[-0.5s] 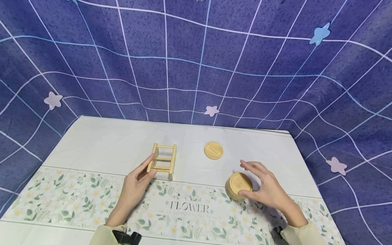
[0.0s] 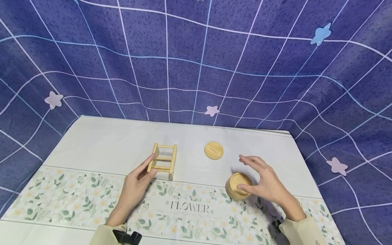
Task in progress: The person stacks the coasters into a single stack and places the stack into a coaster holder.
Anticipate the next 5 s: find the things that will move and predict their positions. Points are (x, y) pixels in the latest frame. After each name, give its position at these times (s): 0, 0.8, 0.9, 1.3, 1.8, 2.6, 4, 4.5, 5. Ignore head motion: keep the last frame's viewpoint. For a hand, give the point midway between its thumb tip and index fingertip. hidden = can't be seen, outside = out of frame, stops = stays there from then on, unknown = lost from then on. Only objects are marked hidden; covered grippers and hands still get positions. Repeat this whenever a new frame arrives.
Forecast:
right hand: (234, 171) (232, 163) (232, 162) (232, 156) (233, 150) (227, 146) (221, 149) (219, 149) (217, 149)

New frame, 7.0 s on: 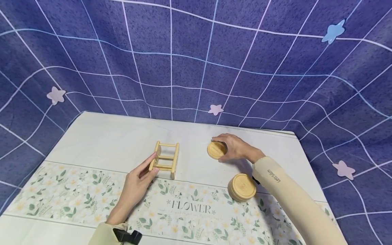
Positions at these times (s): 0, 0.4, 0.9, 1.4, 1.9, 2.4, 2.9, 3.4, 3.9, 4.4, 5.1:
round bamboo coaster: (217, 150) (217, 150) (218, 151) (218, 150) (220, 151) (223, 151) (226, 153) (230, 158) (234, 164) (240, 170) (246, 178)
right hand: (212, 150) (212, 150) (213, 151) (213, 150) (214, 150) (217, 152) (220, 155) (223, 159) (227, 165) (233, 171) (239, 179)

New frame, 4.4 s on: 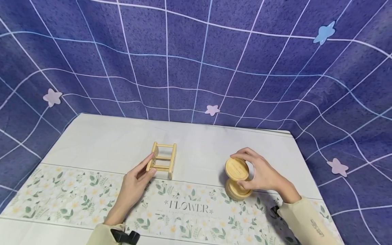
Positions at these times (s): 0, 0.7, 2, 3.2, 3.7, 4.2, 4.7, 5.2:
round bamboo coaster: (237, 169) (243, 177) (242, 183) stops
left hand: (151, 161) (151, 161) (151, 161) (151, 161) (150, 161) (149, 160) (150, 161) (195, 186)
right hand: (230, 170) (236, 178) (235, 183) (235, 182) (237, 185) (235, 185) (236, 186) (237, 189)

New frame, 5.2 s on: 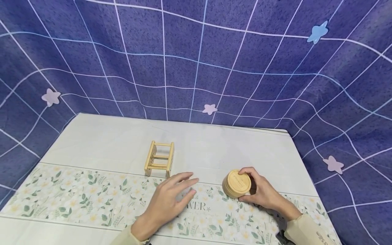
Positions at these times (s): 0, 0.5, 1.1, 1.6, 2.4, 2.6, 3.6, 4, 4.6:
left hand: (192, 184) (209, 179) (221, 180) (227, 184) (227, 184) (228, 183) (228, 183) (228, 183) (232, 184)

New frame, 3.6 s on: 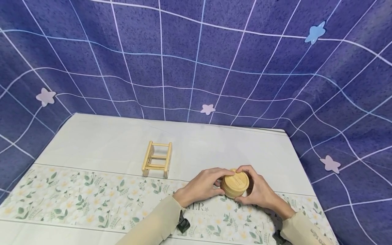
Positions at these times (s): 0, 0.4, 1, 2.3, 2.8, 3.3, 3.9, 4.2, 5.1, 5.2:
round bamboo coaster: (236, 181) (236, 180) (236, 181) (234, 179) (231, 179) (228, 179) (224, 173) (220, 170) (215, 167) (214, 166)
stack of bamboo coasters: (235, 184) (235, 185) (236, 185) (235, 183) (233, 183) (230, 183) (228, 178) (226, 175) (222, 171) (220, 171)
left hand: (226, 183) (226, 184) (230, 184) (224, 176) (222, 176) (220, 176) (216, 173) (212, 170) (205, 166) (204, 166)
right hand: (231, 185) (231, 186) (232, 186) (231, 184) (228, 183) (225, 182) (227, 175) (228, 173) (225, 171) (224, 171)

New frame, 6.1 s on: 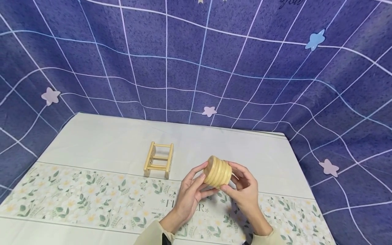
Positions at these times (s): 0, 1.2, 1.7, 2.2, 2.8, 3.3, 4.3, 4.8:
round bamboo coaster: (211, 169) (200, 165) (190, 159) (177, 155) (168, 151) (161, 150) (154, 147) (150, 147)
stack of bamboo coasters: (218, 172) (209, 167) (198, 161) (185, 156) (176, 152) (169, 152) (162, 148) (159, 149)
left hand: (201, 168) (193, 166) (181, 160) (170, 155) (161, 153) (155, 152) (148, 149) (146, 149)
right hand: (220, 173) (213, 167) (202, 159) (190, 154) (180, 151) (173, 150) (164, 146) (161, 146)

